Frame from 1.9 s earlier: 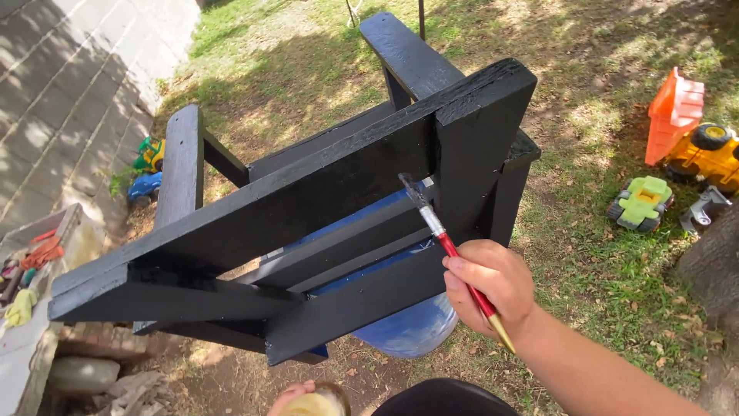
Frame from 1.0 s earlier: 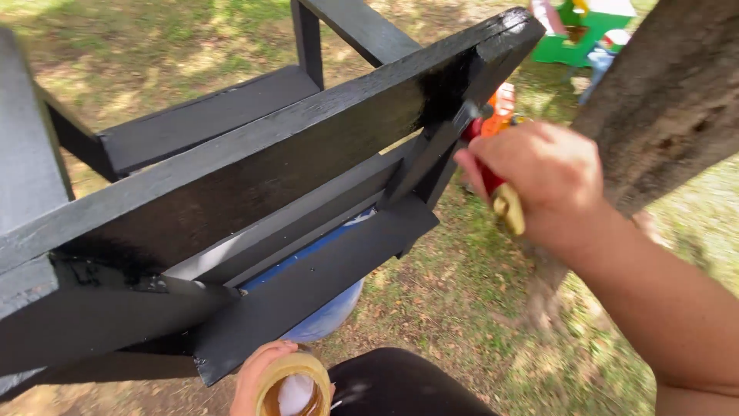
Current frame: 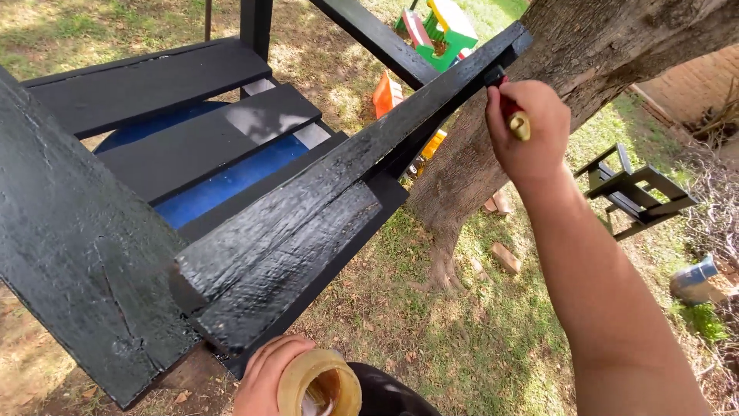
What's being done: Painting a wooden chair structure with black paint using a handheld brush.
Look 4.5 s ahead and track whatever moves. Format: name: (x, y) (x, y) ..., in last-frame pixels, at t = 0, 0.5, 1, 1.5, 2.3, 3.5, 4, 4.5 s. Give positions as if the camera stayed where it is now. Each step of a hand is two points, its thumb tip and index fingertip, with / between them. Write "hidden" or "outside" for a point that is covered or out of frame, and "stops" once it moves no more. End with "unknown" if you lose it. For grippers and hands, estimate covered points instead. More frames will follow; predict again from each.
red-handled paintbrush: (507, 104) (479, 124) (450, 163) (548, 105) (545, 67) (457, 173) (560, 147) (464, 166)
open yellowish jar of varnish: (320, 387) (316, 384) (317, 376) (319, 371) (328, 373) (325, 375) (330, 367) (370, 331)
left hand: (326, 388)/(313, 344) (312, 370)/(299, 338) (332, 380)/(311, 335) (340, 386)/(323, 334) (330, 366)/(314, 331) (329, 367)/(311, 327) (341, 376)/(323, 321) (400, 326)/(366, 292)
right hand: (493, 87)/(494, 121) (465, 125)/(472, 147) (437, 146)/(444, 168) (557, 96)/(543, 125) (536, 61)/(538, 79) (452, 150)/(449, 174) (558, 152)/(569, 150) (463, 186)/(451, 174)

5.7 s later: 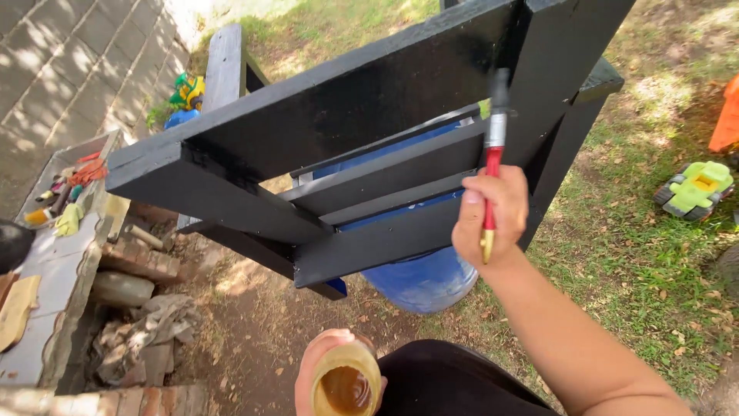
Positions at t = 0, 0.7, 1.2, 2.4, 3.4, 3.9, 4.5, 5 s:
red-handled paintbrush: (493, 162) (398, 179) (461, 148) hidden (440, 296) (509, 155) (539, 138) (390, 177)
open yellowish jar of varnish: (345, 382) (336, 387) (388, 401) (386, 331) (345, 320) (346, 315) (337, 312) (320, 309)
left hand: (385, 372)/(348, 340) (378, 387)/(343, 354) (430, 393)/(385, 360) (392, 327)/(363, 298) (348, 321)/(330, 288) (371, 324)/(339, 285) (362, 324)/(331, 280) (352, 313)/(313, 277)
right hand: (474, 193)/(468, 183) (398, 209)/(388, 205) (461, 170)/(447, 175) unknown

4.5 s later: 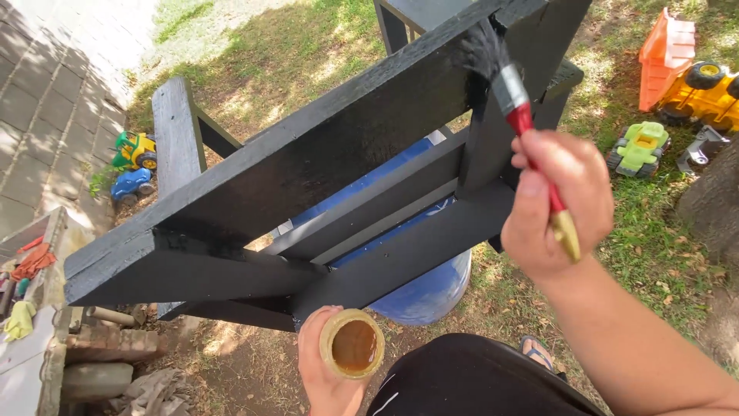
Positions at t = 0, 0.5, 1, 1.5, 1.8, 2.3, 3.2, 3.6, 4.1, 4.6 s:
red-handled paintbrush: (524, 127) (387, 195) (273, 272) (397, 180) (253, 278) (281, 246) (293, 262) (277, 257) (322, 249) (286, 281)
open yellowish jar of varnish: (351, 344) (334, 346) (296, 364) (271, 382) (261, 389) (238, 399) (233, 394) (232, 396) (233, 395) (228, 388)
left hand: (379, 349)/(338, 312) (367, 341)/(319, 314) (327, 366)/(288, 333) (302, 386)/(263, 349) (290, 393)/(254, 358) (269, 396)/(233, 362) (262, 388)/(225, 361) (268, 392)/(226, 360) (270, 390)/(229, 359) (268, 383)/(226, 353)
right hand: (531, 174)/(523, 143) (419, 244)/(392, 220) (313, 291)/(290, 268) (410, 215)/(397, 194) (283, 303)/(262, 287) (306, 268)/(286, 254) (317, 281)/(299, 271) (300, 282)/(280, 271) (332, 276)/(312, 271) (303, 303)/(286, 292)

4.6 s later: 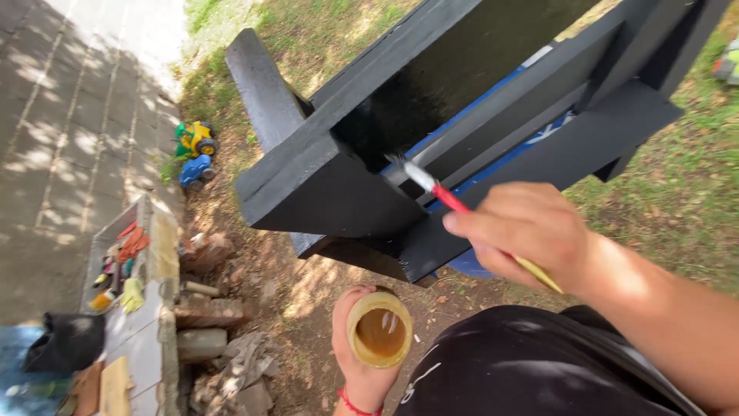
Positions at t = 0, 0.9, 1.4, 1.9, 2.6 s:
red-handled paintbrush: (454, 202) (499, 146) (677, 24) (715, 21) (610, 54)
open yellowish jar of varnish: (379, 328) (366, 337) (365, 322) (368, 327) (365, 342)
left hand: (416, 322)/(370, 294) (407, 333)/(358, 303) (399, 324)/(353, 294) (407, 328)/(366, 299) (403, 344)/(360, 313)
right hand: (478, 225)/(458, 215) (522, 176)/(499, 170) (674, 66)/(658, 46) (680, 76)/(679, 46) (606, 109)/(585, 88)

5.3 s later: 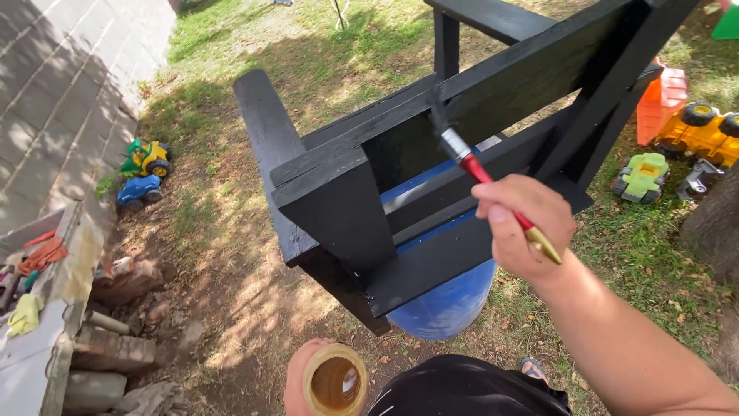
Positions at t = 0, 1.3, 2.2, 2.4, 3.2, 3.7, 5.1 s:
red-handled paintbrush: (478, 172) (432, 183) (448, 164) (444, 173) (448, 131) (432, 177) (643, 219)
open yellowish jar of varnish: (335, 379) (382, 397) (472, 397) (479, 409) outside outside (505, 265)
left hand: (372, 375)/(327, 345) (421, 376)/(367, 355) (499, 366)/(436, 365) (507, 376)/(439, 376) (520, 404)/(451, 402) (524, 402)/(454, 405) (538, 268)/(494, 246)
right hand: (501, 205)/(481, 192) (461, 187)/(445, 175) (474, 167)/(454, 163) (465, 175)/(447, 172) (462, 139)/(448, 143) (448, 189)/(439, 186) (684, 241)/(669, 232)

